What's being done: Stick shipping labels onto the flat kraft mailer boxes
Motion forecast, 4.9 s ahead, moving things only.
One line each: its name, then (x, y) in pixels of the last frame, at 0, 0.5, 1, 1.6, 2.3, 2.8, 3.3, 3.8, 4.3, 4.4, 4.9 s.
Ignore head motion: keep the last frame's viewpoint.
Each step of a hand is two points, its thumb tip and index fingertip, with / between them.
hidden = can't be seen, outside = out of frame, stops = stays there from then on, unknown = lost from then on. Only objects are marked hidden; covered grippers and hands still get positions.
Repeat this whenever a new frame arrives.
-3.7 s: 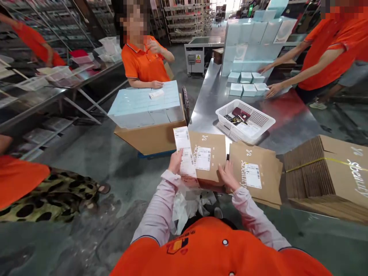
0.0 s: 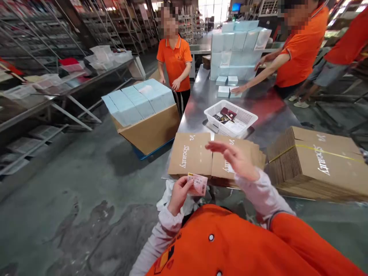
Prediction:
strip of shipping labels: (197, 185) (196, 184) (197, 184) (192, 174) (174, 162) (187, 166) (207, 172) (197, 176) (187, 197) (181, 189) (180, 157)
flat kraft mailer box: (191, 154) (191, 154) (191, 154) (191, 154) (191, 154) (193, 152) (237, 159) stops
left hand: (194, 180)/(194, 181) (193, 181)/(193, 180) (195, 179)/(194, 180) (196, 179)/(196, 177) (173, 164)/(176, 166) unknown

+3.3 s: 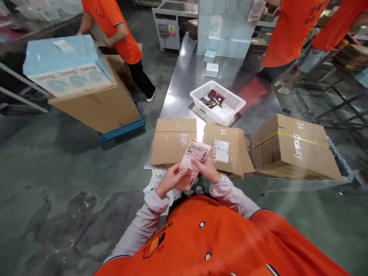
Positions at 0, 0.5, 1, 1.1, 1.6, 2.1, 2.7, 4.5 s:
strip of shipping labels: (193, 163) (183, 167) (172, 186) (166, 180) (164, 145) (172, 139) (183, 164) (157, 140)
flat kraft mailer box: (174, 141) (174, 141) (174, 141) (174, 141) (178, 141) (220, 139) (235, 147) hidden
flat kraft mailer box: hidden hidden hidden hidden hidden (187, 138) (187, 138) (224, 138)
left hand: (189, 167)/(188, 161) (178, 161)/(177, 169) (172, 191)/(175, 188) (165, 186)/(168, 185) (162, 142)/(161, 142) (173, 140)/(175, 140) (182, 160)/(182, 160) (164, 148)/(163, 143)
right hand: (190, 161)/(187, 156) (179, 158)/(181, 158) (168, 144)/(170, 132) (165, 163)/(164, 150) (201, 146)/(207, 139) (238, 143)/(244, 136) (181, 158)/(181, 155) (238, 139)/(246, 134)

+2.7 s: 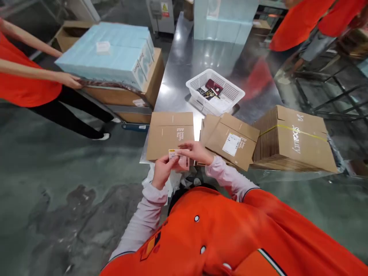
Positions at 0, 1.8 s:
strip of shipping labels: (179, 159) (151, 135)
flat kraft mailer box: (171, 135) (222, 131)
left hand: (178, 156)/(178, 155) (157, 143)/(157, 138)
right hand: (177, 154)/(176, 150) (236, 133)/(244, 127)

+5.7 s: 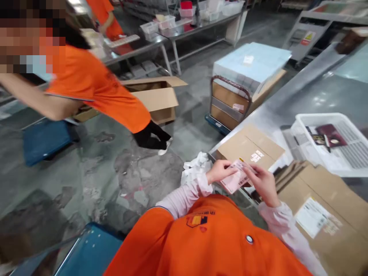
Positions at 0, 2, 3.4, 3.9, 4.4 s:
strip of shipping labels: (235, 176) (243, 143) (214, 176) (227, 157) (243, 135)
flat kraft mailer box: (251, 150) (327, 202) (332, 207) (332, 207) hidden
flat kraft mailer box: hidden (246, 152) (246, 152) (246, 151) (334, 191)
left hand: (238, 169)/(235, 170) (240, 152)/(239, 152) (214, 171)/(215, 173) unknown
right hand: (241, 167)/(241, 165) (294, 188)/(315, 192) (241, 144)/(249, 138) (255, 168)/(264, 169) (366, 223)/outside

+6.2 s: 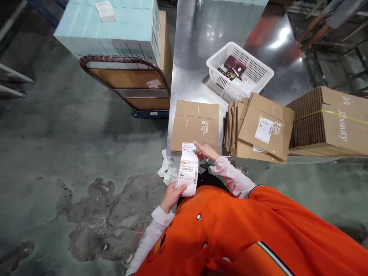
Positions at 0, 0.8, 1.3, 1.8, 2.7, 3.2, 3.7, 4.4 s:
strip of shipping labels: (188, 169) (188, 171) (191, 166) (185, 154) (177, 157) (182, 129) (186, 141) (196, 164)
flat kraft mailer box: (195, 127) (195, 127) (195, 127) (195, 127) (195, 127) (199, 123) (248, 106) (273, 127)
left hand: (188, 185)/(188, 183) (187, 191)/(187, 188) (189, 189)/(189, 186) (181, 165)/(180, 164) (176, 164)/(178, 159) (179, 127)/(180, 125) unknown
right hand: (193, 142)/(197, 155) (192, 144)/(199, 147) (196, 137)/(201, 142) (196, 128)/(198, 129) (183, 128)/(187, 115) (213, 132)/(218, 129) (280, 125)/(283, 117) (195, 156)/(194, 153)

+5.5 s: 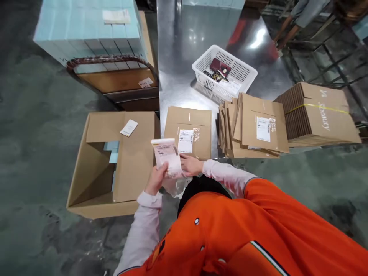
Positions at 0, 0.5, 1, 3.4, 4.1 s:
strip of shipping labels: (167, 158) (172, 142) (188, 145) (173, 161) (188, 166)
flat kraft mailer box: (188, 134) (194, 130) (275, 127) hidden hidden
flat kraft mailer box: hidden hidden (209, 133) (279, 127) (279, 136)
left hand: (168, 162)/(170, 162) (170, 140)/(169, 144) (190, 158)/(187, 155) (179, 151)/(176, 150) (185, 161)/(185, 163)

